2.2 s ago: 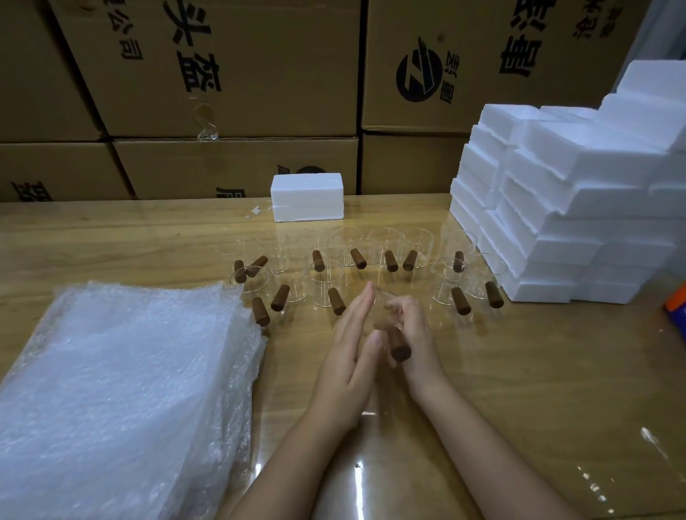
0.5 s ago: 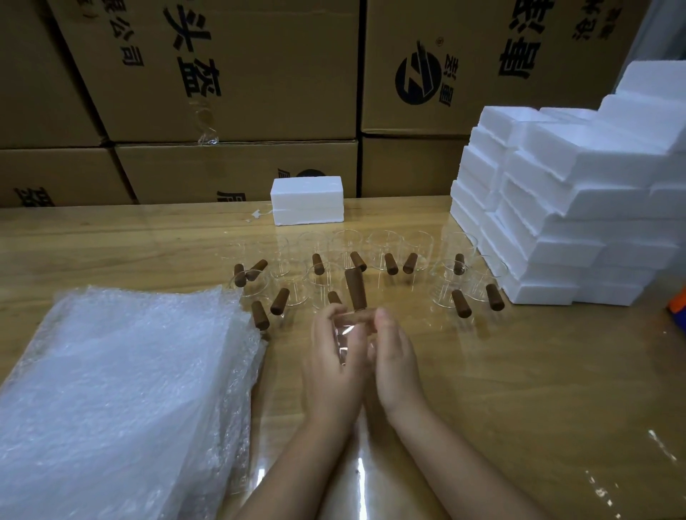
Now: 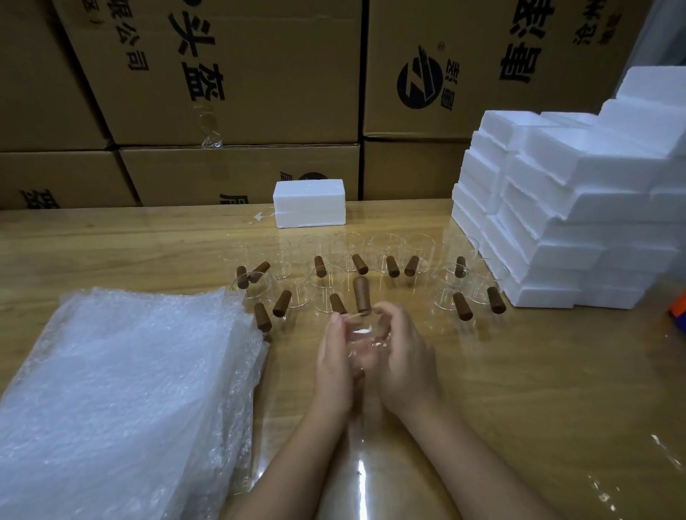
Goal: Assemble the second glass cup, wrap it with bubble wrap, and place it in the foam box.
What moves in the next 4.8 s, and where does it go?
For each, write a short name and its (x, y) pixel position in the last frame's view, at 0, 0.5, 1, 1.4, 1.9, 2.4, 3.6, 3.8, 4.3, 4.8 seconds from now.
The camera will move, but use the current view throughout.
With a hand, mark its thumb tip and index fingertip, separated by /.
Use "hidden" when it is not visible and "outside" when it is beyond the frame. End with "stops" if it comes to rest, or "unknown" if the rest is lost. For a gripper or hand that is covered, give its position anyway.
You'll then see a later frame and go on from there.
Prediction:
glass cup with wooden handle: (367, 335) (352, 350) (356, 339) (364, 342) (347, 344) (362, 331) (371, 349) (372, 350) stops
bubble wrap bag: (120, 399) (120, 399) (120, 399) (120, 399) (120, 399) (120, 399) (96, 404) (77, 384) (335, 266) (376, 270)
left hand: (340, 306)/(368, 324) (335, 313)/(386, 347) (322, 310)/(354, 323) (389, 357)/(358, 304) (319, 315)/(365, 336) (362, 323)/(346, 295) (177, 346)/(187, 357) (157, 309)/(173, 325) (309, 253)/(325, 256) (382, 242)/(362, 252)
right hand: (361, 331)/(369, 303) (392, 306)/(382, 288) (399, 310)/(402, 341) (409, 308)/(400, 346) (374, 329)/(375, 337) (396, 308)/(386, 338) (400, 329)/(405, 364) (406, 323)/(405, 342) (383, 272)/(371, 224) (381, 244)/(393, 250)

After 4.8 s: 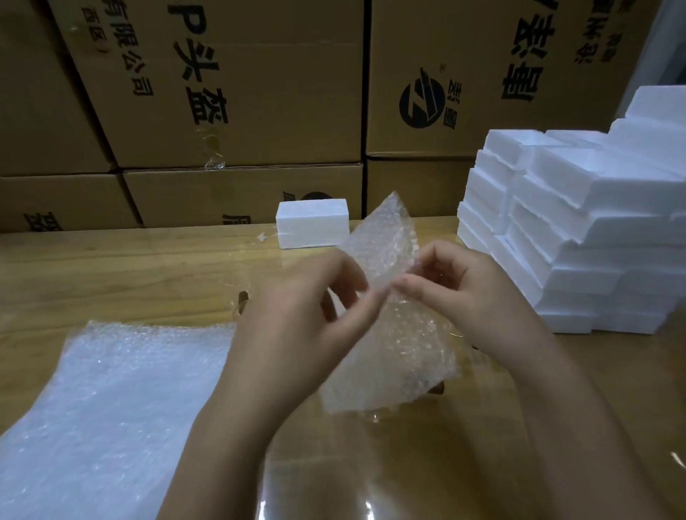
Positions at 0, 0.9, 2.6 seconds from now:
bubble wrap bag: (388, 316) (379, 286) (389, 360)
left hand: (393, 284)/(371, 292) (335, 279)/(305, 271) (361, 286)/(357, 273)
right hand: (390, 279)/(403, 285) (419, 258)/(424, 269) (334, 403)/(313, 352)

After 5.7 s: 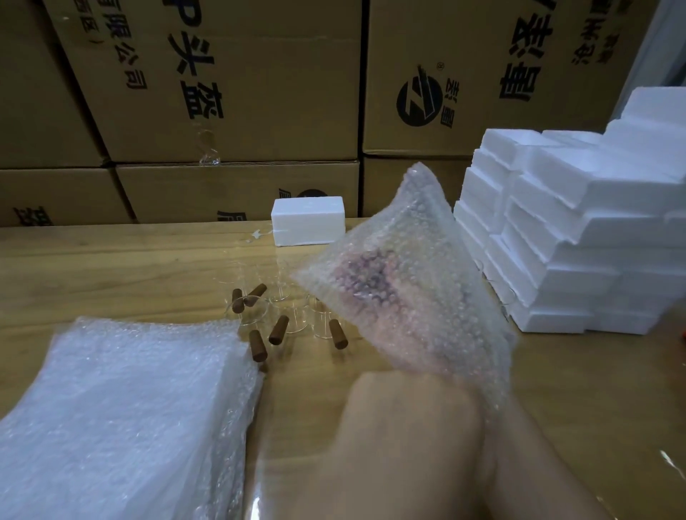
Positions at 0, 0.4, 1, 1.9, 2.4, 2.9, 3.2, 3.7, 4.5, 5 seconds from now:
glass cup with wooden handle: hidden (345, 303) (319, 296) (388, 306) (375, 288) (348, 283) (389, 287) (375, 280) (394, 287) (396, 294)
bubble wrap bag: hidden (387, 313) (378, 316) (407, 354) (383, 320) (346, 291) (389, 287) (375, 280) (391, 289) (394, 295)

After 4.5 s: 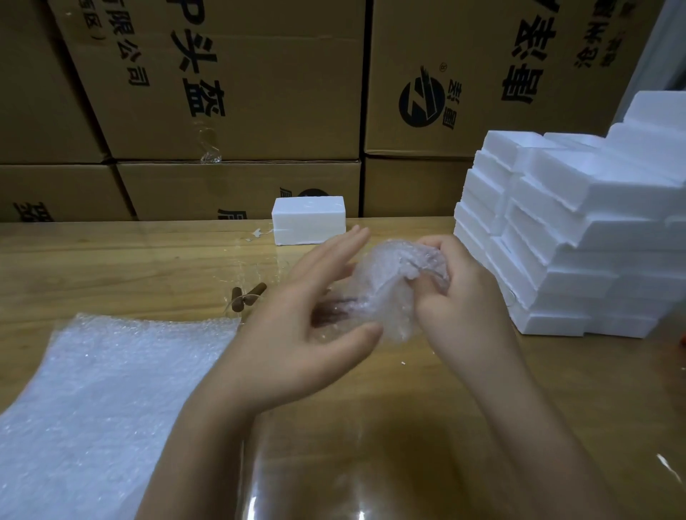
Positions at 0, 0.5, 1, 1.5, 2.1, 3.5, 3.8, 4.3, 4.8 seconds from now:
glass cup with wooden handle: (394, 287) (397, 295) (401, 292) (368, 281) (383, 280) (385, 277) (389, 288) (393, 281) (395, 338)
bubble wrap bag: (391, 289) (395, 295) (399, 292) (368, 281) (383, 276) (385, 272) (389, 286) (393, 278) (393, 338)
left hand: (381, 327)/(375, 226) (386, 319)/(346, 305) (371, 328)/(368, 308) (355, 289)/(369, 271) (380, 271)/(357, 201) (370, 295)/(374, 254) (355, 306)/(375, 225) (380, 298)/(368, 236) (436, 386)/(421, 279)
right hand: (410, 266)/(404, 251) (407, 270)/(401, 274) (382, 298)/(387, 240) (360, 285)/(373, 217) (388, 286)/(367, 228) (391, 286)/(385, 244) (391, 302)/(369, 248) (392, 291)/(390, 277) (376, 339)/(377, 349)

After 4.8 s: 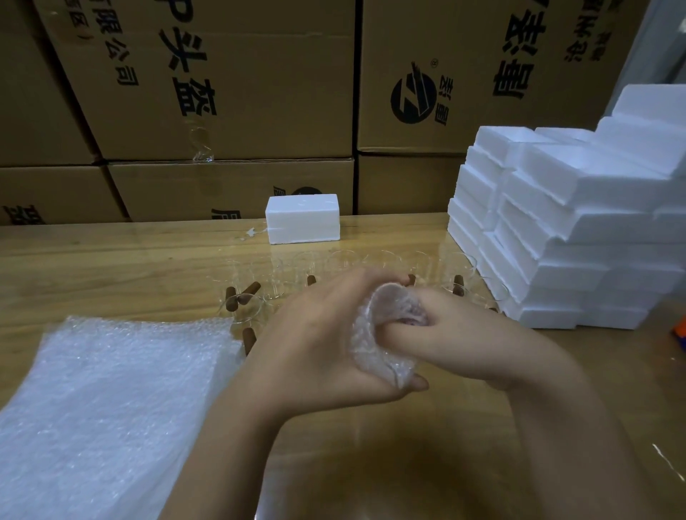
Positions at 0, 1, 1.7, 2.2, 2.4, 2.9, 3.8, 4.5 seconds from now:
glass cup with wooden handle: (386, 335) (391, 327) (341, 309) (267, 308) (311, 345) (376, 383) (355, 427) (355, 426)
bubble wrap bag: (384, 335) (391, 327) (347, 309) (274, 304) (316, 343) (376, 383) (355, 427) (355, 426)
white foam box tray: (590, 175) (590, 175) (578, 172) (389, 367) (388, 441) (395, 475) (384, 466) (388, 467)
left hand: (426, 381)/(410, 275) (426, 376)/(412, 288) (350, 305)/(353, 279) (281, 307)/(264, 250) (332, 354)/(314, 301) (401, 423)/(384, 319) (310, 351)/(346, 366) (323, 389)/(336, 365)
right hand: (367, 335)/(369, 345) (396, 290)/(399, 311) (570, 175)/(589, 187) (459, 401)/(456, 391) (460, 482)/(452, 458) (406, 356)/(411, 386) (376, 394)/(385, 405) (337, 460)/(322, 383)

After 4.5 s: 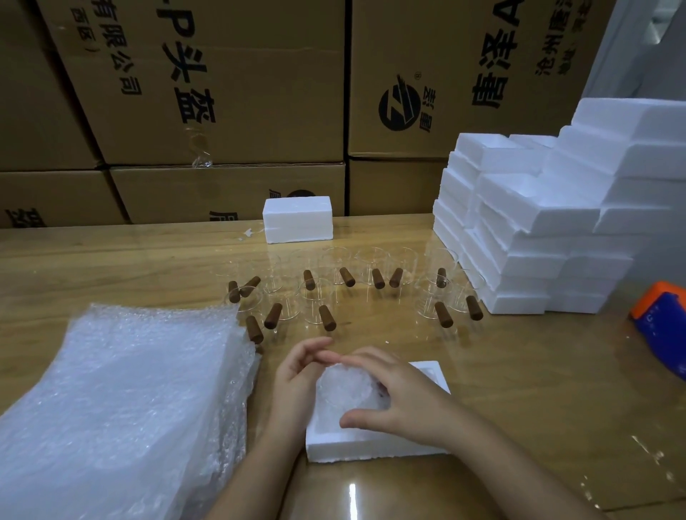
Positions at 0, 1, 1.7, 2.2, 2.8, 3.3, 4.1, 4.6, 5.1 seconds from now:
white foam box tray: (377, 420) (379, 406) (379, 419) (379, 419) (383, 434) (382, 436) (383, 438) (392, 429) (391, 300)
white foam box lid: (537, 205) (529, 202) (396, 305) (379, 370) (382, 377) (382, 381) (384, 382) (393, 375) (396, 374)
left hand: (321, 366)/(332, 344) (319, 363)/(331, 349) (294, 336)/(315, 332) (310, 345)/(323, 336) (314, 362)/(326, 341) (311, 365)/(336, 354) (328, 361)/(324, 386) (343, 353)/(317, 347) (335, 359)/(283, 284)
right hand: (334, 418)/(321, 354) (554, 246)/(549, 194) (461, 304)/(439, 308) (443, 350)/(419, 330) (430, 356)/(416, 337) (428, 359)/(412, 337) (427, 354)/(422, 343) (435, 352)/(429, 346) (455, 387)/(431, 327)

